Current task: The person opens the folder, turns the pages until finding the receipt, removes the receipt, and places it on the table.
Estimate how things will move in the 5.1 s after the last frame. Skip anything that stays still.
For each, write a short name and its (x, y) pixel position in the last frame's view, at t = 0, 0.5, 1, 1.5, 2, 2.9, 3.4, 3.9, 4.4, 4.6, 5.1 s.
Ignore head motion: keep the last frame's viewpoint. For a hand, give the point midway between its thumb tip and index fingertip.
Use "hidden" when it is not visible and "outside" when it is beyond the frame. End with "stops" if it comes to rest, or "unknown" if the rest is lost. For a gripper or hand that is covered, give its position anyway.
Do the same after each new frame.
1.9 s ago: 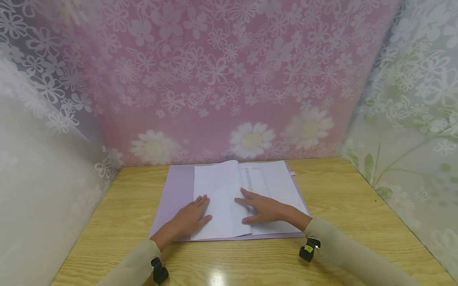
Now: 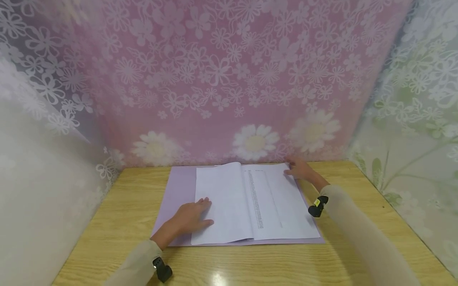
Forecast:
white printed page: (277, 200) (277, 200) (278, 197) (273, 199) (268, 198) (250, 200) (236, 202) (224, 201) stops
left hand: (216, 211) (217, 211) (217, 211) (217, 211) (217, 211) (219, 210) (218, 198) (218, 204) (219, 212) (219, 213) unknown
right hand: (288, 164) (289, 159) (294, 166) (291, 187) (282, 197) (267, 205) (257, 209) (248, 216) (246, 220) (246, 220) (251, 202)

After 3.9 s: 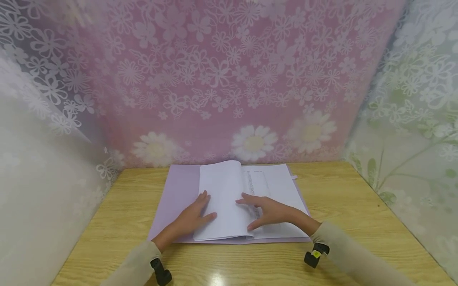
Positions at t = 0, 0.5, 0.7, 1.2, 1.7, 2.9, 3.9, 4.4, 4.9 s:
right hand: (247, 214) (245, 219) (245, 219) (250, 201) (276, 169) (288, 168) (292, 166) (294, 182) (283, 196)

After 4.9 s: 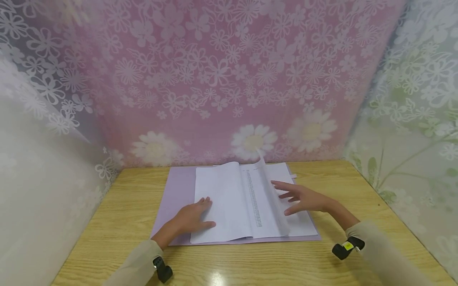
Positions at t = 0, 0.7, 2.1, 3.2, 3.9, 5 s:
white printed page: (268, 196) (247, 197) (223, 200) (221, 203) stops
white printed page: (289, 199) (289, 199) (289, 199) (289, 199) (289, 199) (277, 201)
right hand: (283, 196) (264, 205) (245, 215) (246, 214) (280, 173) (288, 174)

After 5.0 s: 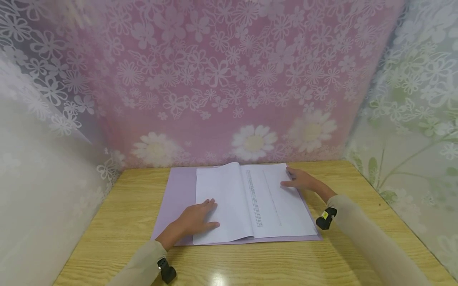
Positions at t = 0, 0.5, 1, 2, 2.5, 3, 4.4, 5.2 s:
white printed page: (277, 200) (277, 200) (276, 200) (274, 197) (266, 197) (250, 195) (226, 202) (222, 203)
right hand: (288, 175) (289, 174) (287, 170) (294, 184) (278, 195) (268, 203) (243, 208) (244, 216)

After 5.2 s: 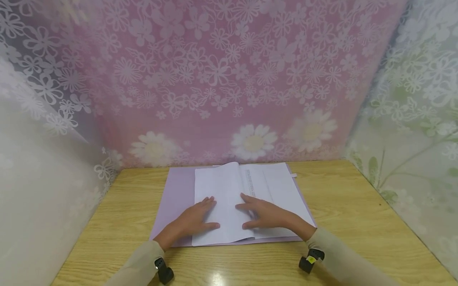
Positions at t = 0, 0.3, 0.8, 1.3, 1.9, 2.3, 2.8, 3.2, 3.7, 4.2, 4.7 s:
white printed page: (276, 199) (276, 199) (276, 199) (276, 199) (276, 199) (277, 200) (277, 200) (277, 199) (276, 196) (270, 197) (252, 195)
right hand: (244, 217) (245, 215) (257, 192) (283, 169) (290, 171) (289, 172) (287, 172) (287, 170) (292, 169) (288, 183) (270, 202)

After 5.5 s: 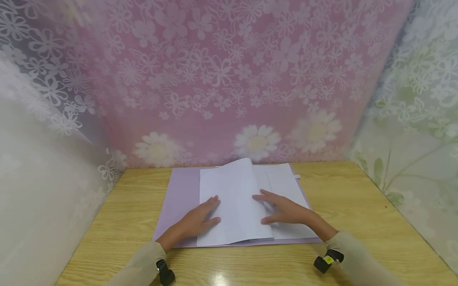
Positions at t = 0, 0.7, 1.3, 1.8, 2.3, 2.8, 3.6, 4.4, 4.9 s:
white printed page: (236, 202) (230, 205) (226, 204) stops
right hand: (262, 209) (248, 210) (246, 215) (245, 217) (253, 203) (283, 170) (291, 169) (291, 170) (292, 166)

